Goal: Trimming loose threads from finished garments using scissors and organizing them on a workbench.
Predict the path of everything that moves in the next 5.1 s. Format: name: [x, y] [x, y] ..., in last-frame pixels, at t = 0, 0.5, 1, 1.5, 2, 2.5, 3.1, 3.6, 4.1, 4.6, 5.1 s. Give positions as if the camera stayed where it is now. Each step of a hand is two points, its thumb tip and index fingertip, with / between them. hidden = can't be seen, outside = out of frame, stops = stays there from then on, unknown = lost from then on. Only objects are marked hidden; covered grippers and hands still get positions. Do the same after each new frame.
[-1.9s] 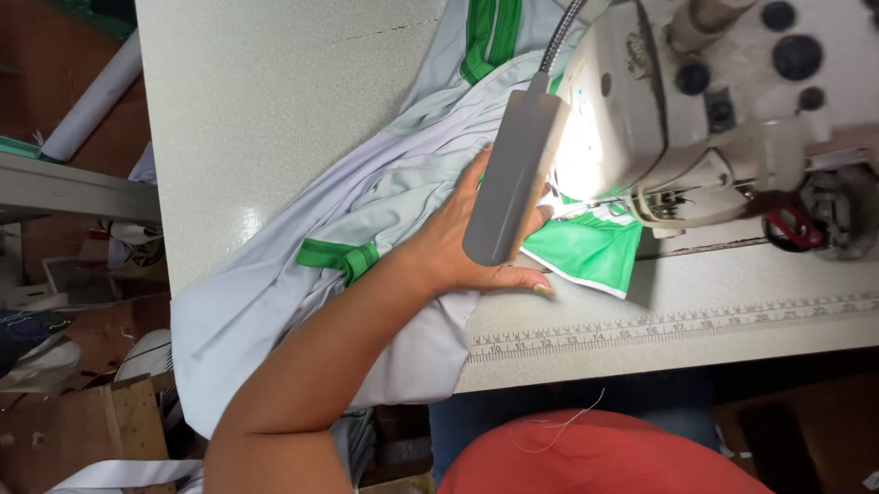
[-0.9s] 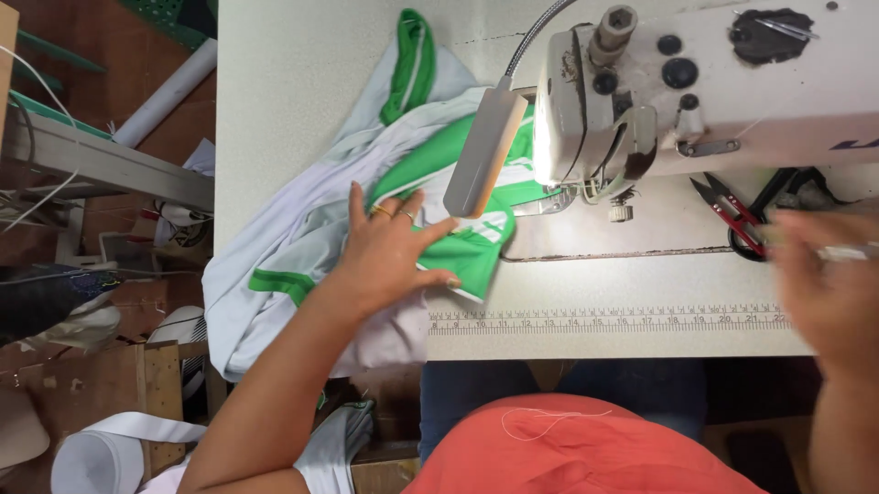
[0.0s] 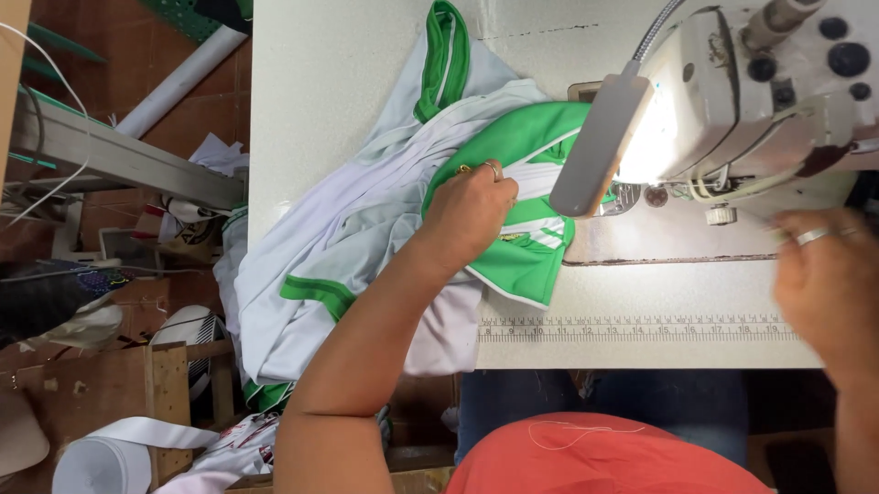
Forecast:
red thread snips: [688, 218] [554, 246] [558, 246] [547, 223] [531, 209] [532, 206] [545, 237] [549, 238] [549, 240] [538, 217] [546, 227]
left hand: [491, 198]/[493, 208] [500, 191]/[500, 199] [520, 206]/[515, 209] [500, 190]/[497, 195] [499, 190]/[494, 197] [498, 188]/[498, 195] [512, 198]/[512, 206] [533, 208]/[526, 202] [526, 207]/[522, 216] [520, 195]/[513, 200] [518, 180]/[520, 175]
right hand: [792, 242]/[777, 220] [552, 264]/[551, 239] [556, 265]/[546, 221] [555, 237]/[556, 208] [538, 220]/[536, 198] [533, 218]/[530, 195] [555, 252]/[545, 223] [556, 254]/[544, 226] [559, 253]/[549, 243] [543, 230]/[538, 205] [552, 240]/[543, 213]

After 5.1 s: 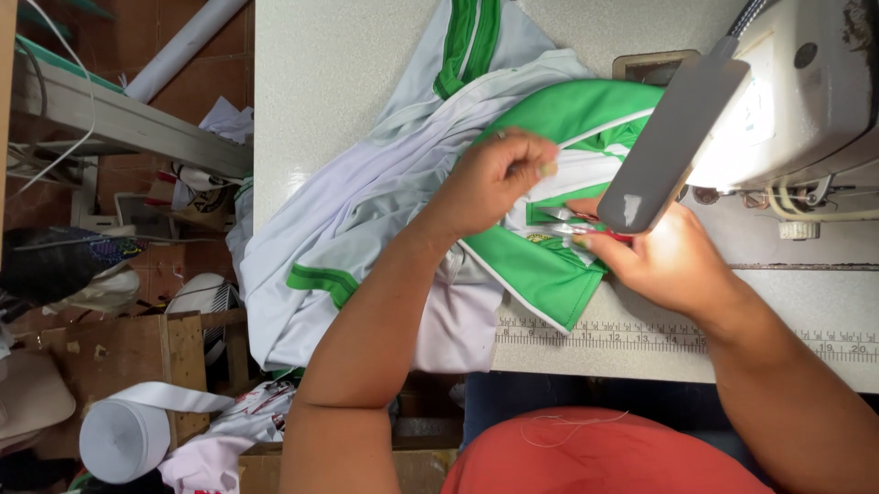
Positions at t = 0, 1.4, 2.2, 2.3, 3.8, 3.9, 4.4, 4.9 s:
white polo shirt with green collar: [433, 199] [401, 308] [403, 301] [399, 300] [395, 301] [394, 304] [394, 308] [403, 294]
red thread snips: [580, 226] [584, 272] [627, 289] [609, 293] [562, 291] [570, 283] [578, 284] [556, 294]
left hand: [550, 168]/[552, 162] [552, 302]/[521, 264] [536, 268]/[532, 272] [525, 270]/[525, 272] [521, 282]/[510, 287] [520, 283]/[511, 287] [511, 281]/[511, 289] [517, 230]/[510, 238]
right hand: [583, 238]/[574, 206] [596, 273]/[586, 270] [628, 306]/[617, 273] [612, 309]/[598, 277] [572, 295]/[556, 279] [583, 289]/[566, 271] [594, 293]/[573, 274] [568, 310]/[551, 275]

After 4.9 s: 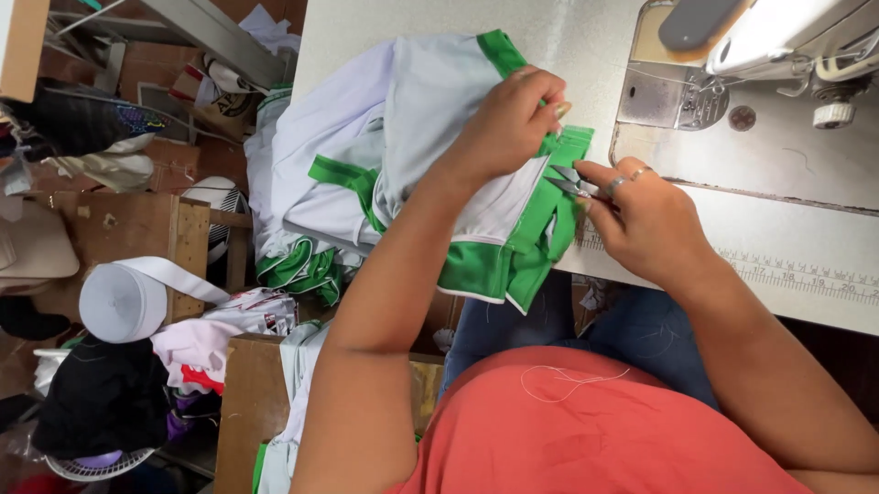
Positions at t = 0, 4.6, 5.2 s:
white polo shirt with green collar: [433, 158] [487, 185] [496, 135]
red thread snips: [580, 185] [857, 174] outside
left hand: [558, 107]/[549, 115] [444, 69]/[388, 4] [456, 202]/[445, 171]
right hand: [588, 201]/[579, 167] [839, 179]/[868, 149] [527, 128]/[516, 74]

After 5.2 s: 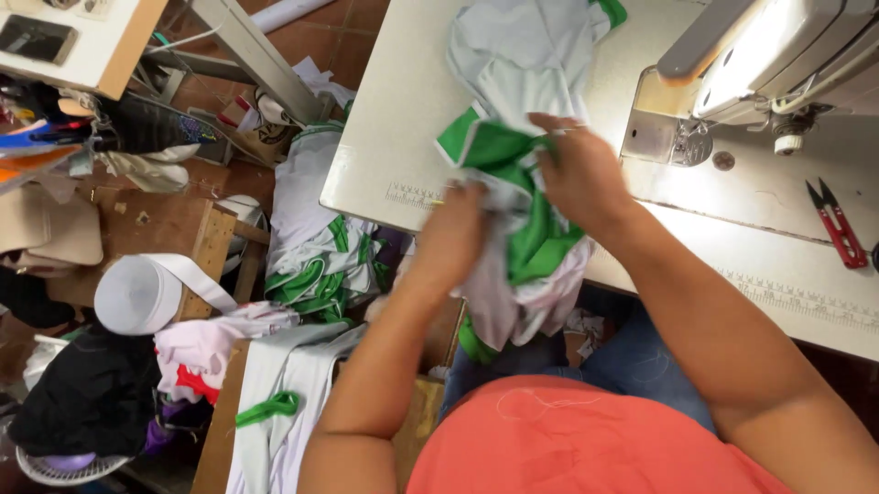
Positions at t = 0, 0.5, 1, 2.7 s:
white polo shirt with green collar: [522, 165] [510, 146] [510, 156] [515, 176]
left hand: [482, 219]/[475, 193] [449, 116]/[471, 77] [538, 263]/[532, 252] [643, 368]/[642, 287]
right hand: [548, 160]/[543, 118] [687, 243]/[724, 205] [653, 249]/[617, 234] outside

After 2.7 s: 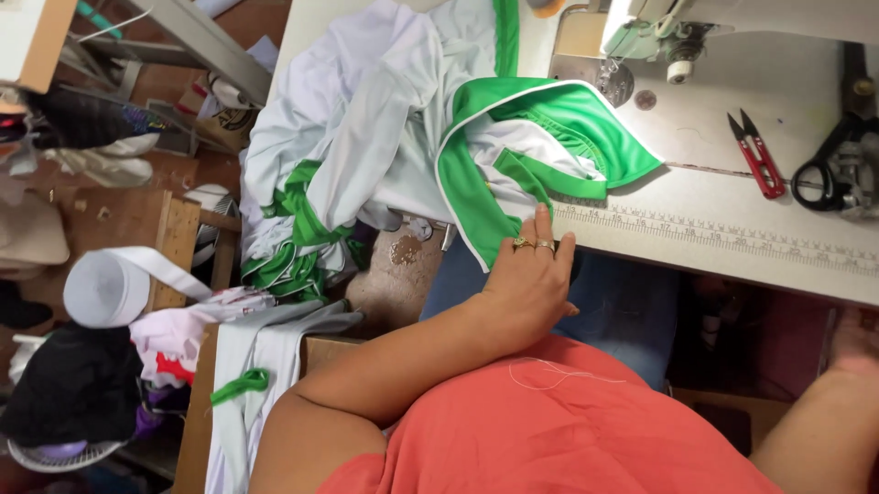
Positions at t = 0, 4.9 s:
left hand: [572, 313]/[565, 233] [296, 227]/[257, 217]

